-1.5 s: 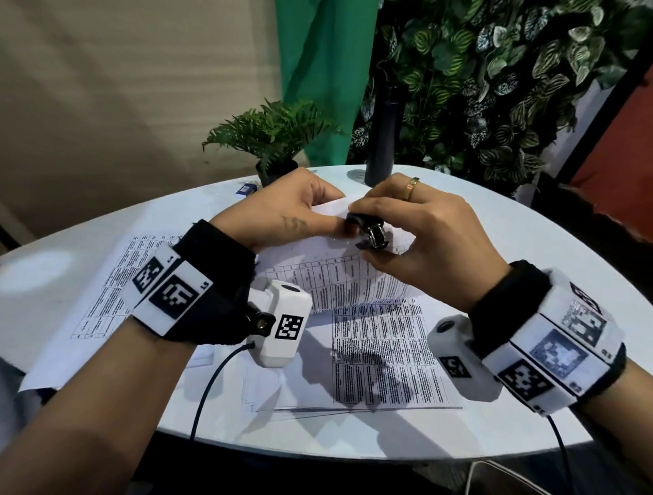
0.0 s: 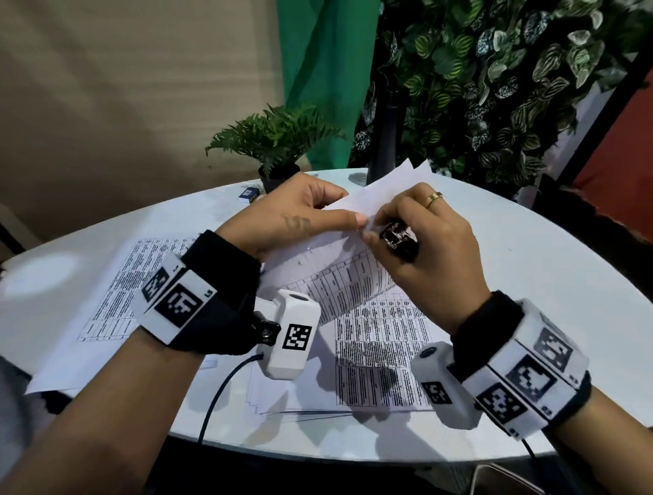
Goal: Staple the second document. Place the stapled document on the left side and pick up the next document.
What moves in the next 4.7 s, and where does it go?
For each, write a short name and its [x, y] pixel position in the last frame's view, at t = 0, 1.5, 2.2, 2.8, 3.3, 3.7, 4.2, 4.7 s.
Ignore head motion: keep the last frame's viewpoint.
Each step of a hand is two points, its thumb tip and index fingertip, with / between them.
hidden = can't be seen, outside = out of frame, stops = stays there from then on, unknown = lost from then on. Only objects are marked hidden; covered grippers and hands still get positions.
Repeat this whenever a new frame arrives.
black staple remover: [399, 238] [417, 247] [456, 226] [487, 165] [371, 300] [365, 313] [353, 309] [356, 309]
printed paper document: [337, 255] [344, 251] [344, 251] [331, 166] [77, 291] [82, 307] stops
printed paper document: [357, 349] [357, 349] [357, 349] [357, 349] [357, 349] [357, 349] [357, 349] [343, 318]
left hand: [367, 222]/[366, 230] [354, 211]/[354, 220] [371, 211]/[352, 219] [276, 197]/[272, 172] [93, 226]/[75, 232] [141, 237]/[106, 210] [317, 280]/[297, 246] [299, 272]/[287, 270]
right hand: [365, 232]/[377, 225] [380, 259]/[398, 275] [408, 234]/[417, 222] [433, 154]/[443, 156] [351, 321]/[362, 325] [346, 333]/[364, 334] [343, 326]/[366, 322] [344, 326]/[369, 324]

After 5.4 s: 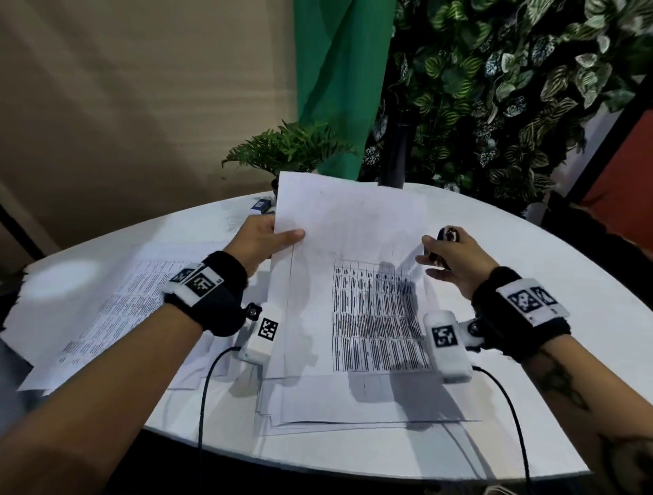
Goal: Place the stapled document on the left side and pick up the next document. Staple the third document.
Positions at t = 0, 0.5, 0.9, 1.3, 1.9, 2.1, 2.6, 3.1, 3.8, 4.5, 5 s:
black staple remover: [445, 243] [458, 227] [519, 140] [491, 251] [496, 255] [557, 217] [358, 222] [355, 221] [363, 218] [380, 208] [399, 254]
printed paper document: [352, 278] [351, 254] [382, 147] [372, 242] [379, 248] [376, 244] [361, 249] [349, 258] [356, 252] [368, 253] [387, 247]
left hand: [302, 234]/[305, 227] [292, 213]/[298, 195] [300, 120]/[299, 105] [297, 226]/[306, 211] [333, 227]/[332, 201] [333, 222]/[332, 198] [339, 219]/[334, 193] [343, 218]/[344, 193] [348, 230]/[348, 195] [354, 214]/[323, 187] [345, 213]/[314, 183]
right hand: [422, 235]/[433, 234] [425, 229]/[449, 227] [462, 133]/[490, 136] [446, 251]/[450, 253] [462, 242]/[469, 248] [523, 188]/[538, 204] [336, 248]/[342, 202] [346, 242]/[336, 200] [342, 237]/[343, 206] [352, 234]/[358, 191] [379, 277]/[383, 244]

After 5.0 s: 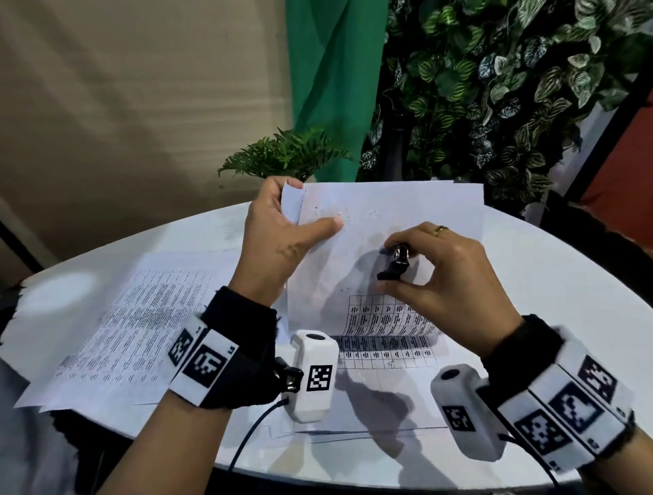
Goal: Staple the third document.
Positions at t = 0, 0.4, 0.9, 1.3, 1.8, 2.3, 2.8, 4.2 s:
black staple remover: [396, 260] [416, 210] [411, 203] [402, 214] [395, 220] [401, 210] [422, 198] [463, 247]
printed paper document: [375, 260] [381, 265] [383, 264] [377, 256] [375, 256] [374, 254] [377, 245] [383, 242]
left hand: [340, 221]/[308, 191] [346, 228]/[318, 195] [387, 222]/[362, 196] [374, 211]/[362, 217] [381, 219]/[373, 217] [385, 220]/[377, 210] [388, 204]/[379, 208] [383, 209]/[364, 203]
right hand: [376, 284]/[380, 250] [393, 244]/[394, 204] [382, 238]/[389, 195] [383, 236]/[381, 192] [385, 224]/[374, 196] [381, 223]/[379, 197] [387, 224]/[401, 182] [476, 277]/[436, 237]

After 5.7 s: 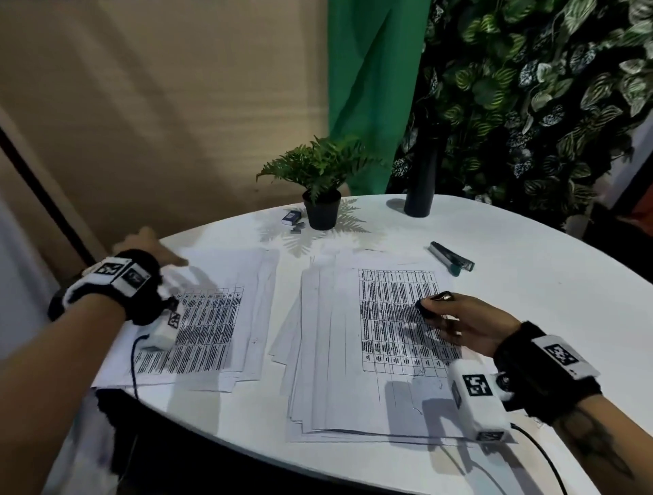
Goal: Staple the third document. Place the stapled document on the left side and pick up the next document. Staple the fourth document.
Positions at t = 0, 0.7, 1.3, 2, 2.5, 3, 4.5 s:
black staple remover: [434, 304] [431, 310] [470, 250] [518, 176] [530, 232] [516, 265] [398, 219]
printed paper document: [388, 345] [388, 345] [396, 297] [415, 209] [417, 202] [411, 244] [394, 251]
left hand: [195, 265]/[152, 245] [352, 281]/[337, 287] [349, 251]/[344, 251] [350, 160]/[351, 148] [348, 208]/[349, 182] [365, 219]/[361, 195] [381, 222]/[375, 197]
right hand: [420, 304]/[423, 302] [414, 312]/[418, 309] [457, 248]/[457, 242] [539, 182]/[499, 164] [562, 260]/[516, 220] [547, 292]/[502, 254] [384, 233]/[383, 207]

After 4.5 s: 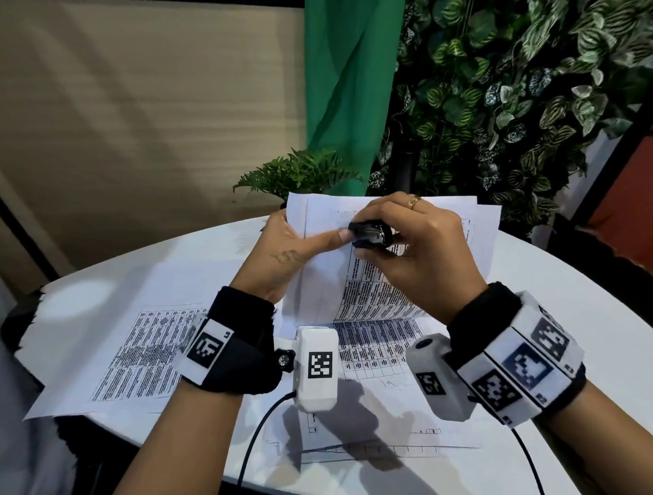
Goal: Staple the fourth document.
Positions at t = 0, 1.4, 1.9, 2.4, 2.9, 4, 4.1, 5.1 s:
black staple remover: [370, 234] [362, 253] [395, 227] [382, 240] [407, 280] [439, 199] [447, 198] [401, 232]
printed paper document: [367, 265] [349, 268] [366, 270] [362, 273] [370, 265] [378, 263] [379, 264] [369, 268]
left hand: [354, 237]/[349, 212] [348, 233]/[342, 224] [358, 231]/[353, 223] [369, 232]/[346, 233] [347, 219]/[320, 211] [388, 232]/[379, 226] [389, 235]/[380, 230] [384, 231]/[370, 237]
right hand: [358, 248]/[357, 223] [354, 242]/[353, 242] [358, 230]/[360, 237] [360, 241]/[362, 245] [393, 277]/[408, 283] [410, 196]/[410, 199] [408, 190]/[412, 196] [373, 256]/[381, 207]

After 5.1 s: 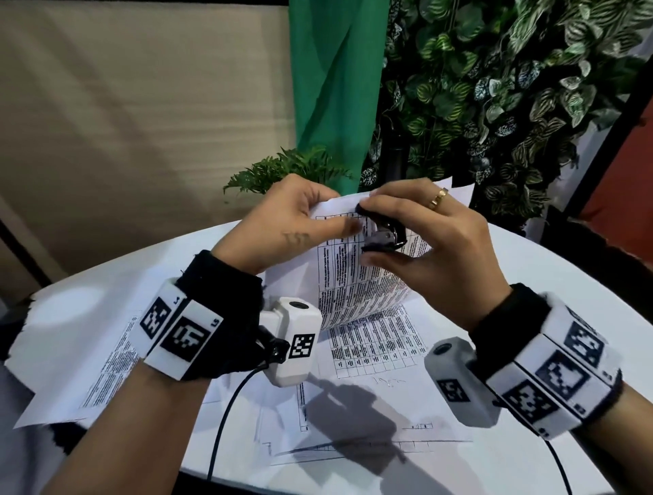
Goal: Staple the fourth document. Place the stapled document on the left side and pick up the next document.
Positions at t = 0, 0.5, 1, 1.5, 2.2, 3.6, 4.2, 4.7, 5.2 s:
black staple remover: [384, 229] [377, 229] [384, 222] [401, 215] [424, 293] [383, 317] [380, 334] stops
printed paper document: [352, 265] [350, 262] [351, 261] [359, 263] [359, 267] [151, 306] [152, 333] stops
printed paper document: [365, 373] [365, 373] [365, 373] [365, 373] [365, 373] [365, 373] [365, 373] [365, 373] [356, 336]
left hand: [367, 228]/[354, 235] [369, 228]/[358, 235] [367, 237]/[367, 228] [364, 221]/[363, 219] [354, 211]/[346, 214] [116, 297]/[104, 285] [313, 304]/[290, 304] [321, 315]/[295, 288] [293, 308]/[292, 311]
right hand: [356, 253]/[363, 204] [358, 243]/[358, 206] [354, 239]/[364, 210] [367, 241]/[379, 200] [394, 318]/[407, 294] [366, 319]/[369, 316] [360, 339]/[370, 337] stops

